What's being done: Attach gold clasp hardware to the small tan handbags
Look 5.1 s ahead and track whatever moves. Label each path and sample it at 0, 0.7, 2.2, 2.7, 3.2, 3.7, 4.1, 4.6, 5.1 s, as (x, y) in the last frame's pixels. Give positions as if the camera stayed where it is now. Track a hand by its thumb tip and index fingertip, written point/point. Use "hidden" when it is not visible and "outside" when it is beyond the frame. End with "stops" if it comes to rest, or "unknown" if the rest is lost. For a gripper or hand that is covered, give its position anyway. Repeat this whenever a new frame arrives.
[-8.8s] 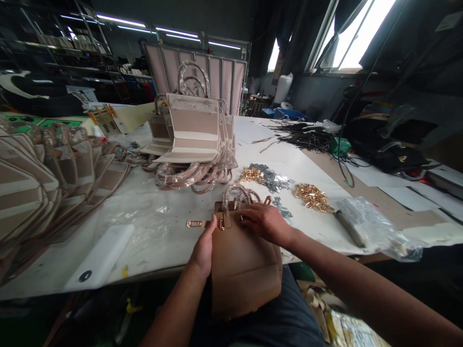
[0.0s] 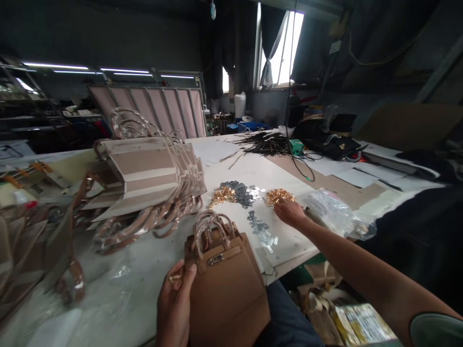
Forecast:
small tan handbag panel: (226, 289) (225, 307) (219, 329) (218, 330) (217, 324) (213, 308) (222, 275) (222, 271) (233, 296)
gold clasp fitting: hidden (211, 268) (210, 281) (204, 282) (203, 280) (201, 272) hidden hidden hidden
left hand: (194, 262)/(184, 259) (188, 269)/(184, 262) (194, 291)/(189, 276) (196, 283)/(186, 269) (194, 281)/(186, 268) (192, 278)/(188, 264) (187, 262)/(185, 258) (190, 260)/(185, 261) (197, 271)/(199, 266)
right hand: (277, 208)/(277, 209) (211, 271)/(216, 271) (209, 294)/(213, 292) (207, 290)/(204, 290) (207, 287)/(202, 295) (202, 278)/(204, 271) (191, 268)/(203, 267) (263, 197)/(265, 199) (263, 218)/(264, 224)

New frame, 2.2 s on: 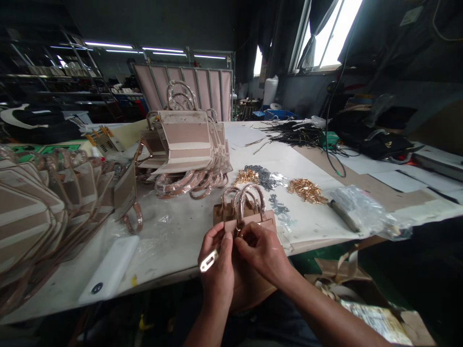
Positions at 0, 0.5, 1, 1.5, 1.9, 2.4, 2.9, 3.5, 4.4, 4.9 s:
small tan handbag panel: (247, 260) (247, 260) (245, 257) (242, 248) (246, 232) (244, 231) (255, 248) (252, 263) (252, 257) (249, 258)
gold clasp fitting: (238, 231) (234, 230) (233, 229) (231, 224) hidden hidden hidden hidden hidden hidden
gold clasp fitting: hidden hidden hidden hidden hidden hidden hidden (256, 230) (261, 215) (259, 217)
left hand: (228, 232)/(221, 225) (229, 228)/(218, 220) (227, 228)/(218, 219) (224, 226)/(219, 217) (217, 218)/(213, 216) (219, 217)/(212, 219) (225, 224)/(225, 224) (246, 230)/(250, 217) (250, 213)/(252, 212) (250, 220)/(250, 208)
right hand: (237, 240)/(241, 239) (237, 236)/(234, 236) (236, 235)/(231, 239) (231, 228)/(233, 224) (222, 221)/(230, 223) (286, 179)/(288, 182) (288, 194)/(286, 202) (259, 230)/(258, 230) (263, 214)/(261, 218) (261, 220)/(259, 220)

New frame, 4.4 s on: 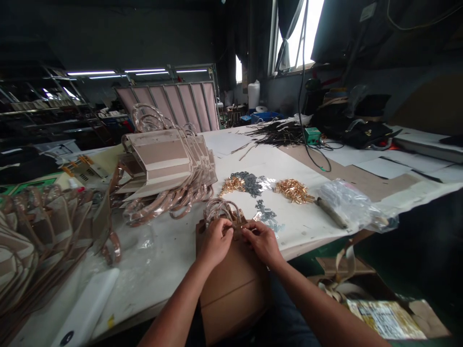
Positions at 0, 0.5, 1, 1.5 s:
left hand: (232, 229)/(234, 226) (234, 235)/(233, 221) (234, 235)/(232, 222) (231, 236)/(233, 212)
right hand: (242, 229)/(243, 231) (244, 233)/(243, 234) (244, 240)/(243, 241) (246, 244)/(242, 237)

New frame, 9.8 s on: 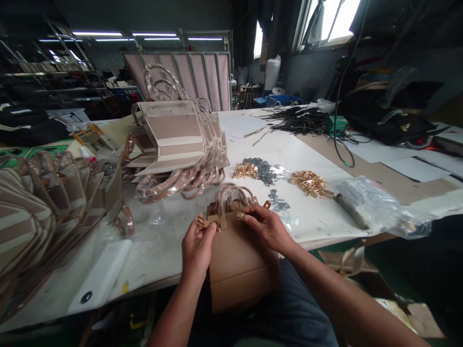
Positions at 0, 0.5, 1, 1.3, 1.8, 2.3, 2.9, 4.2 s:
small tan handbag panel: (243, 258) (244, 254) (240, 253) (238, 252) (237, 251) (239, 251) (241, 252) (241, 255)
left hand: (215, 221)/(206, 214) (214, 216)/(221, 212) (210, 216)/(228, 214) (211, 216)/(229, 216) (209, 215)/(226, 212) (210, 216)/(222, 213) (211, 217)/(226, 212) (213, 216)/(221, 210)
right hand: (244, 217)/(242, 216) (250, 221)/(245, 218) (243, 220)/(236, 220) (239, 220)/(235, 219) (241, 221)/(234, 216) (242, 221)/(241, 223) (244, 220)/(241, 219) (238, 225)/(245, 226)

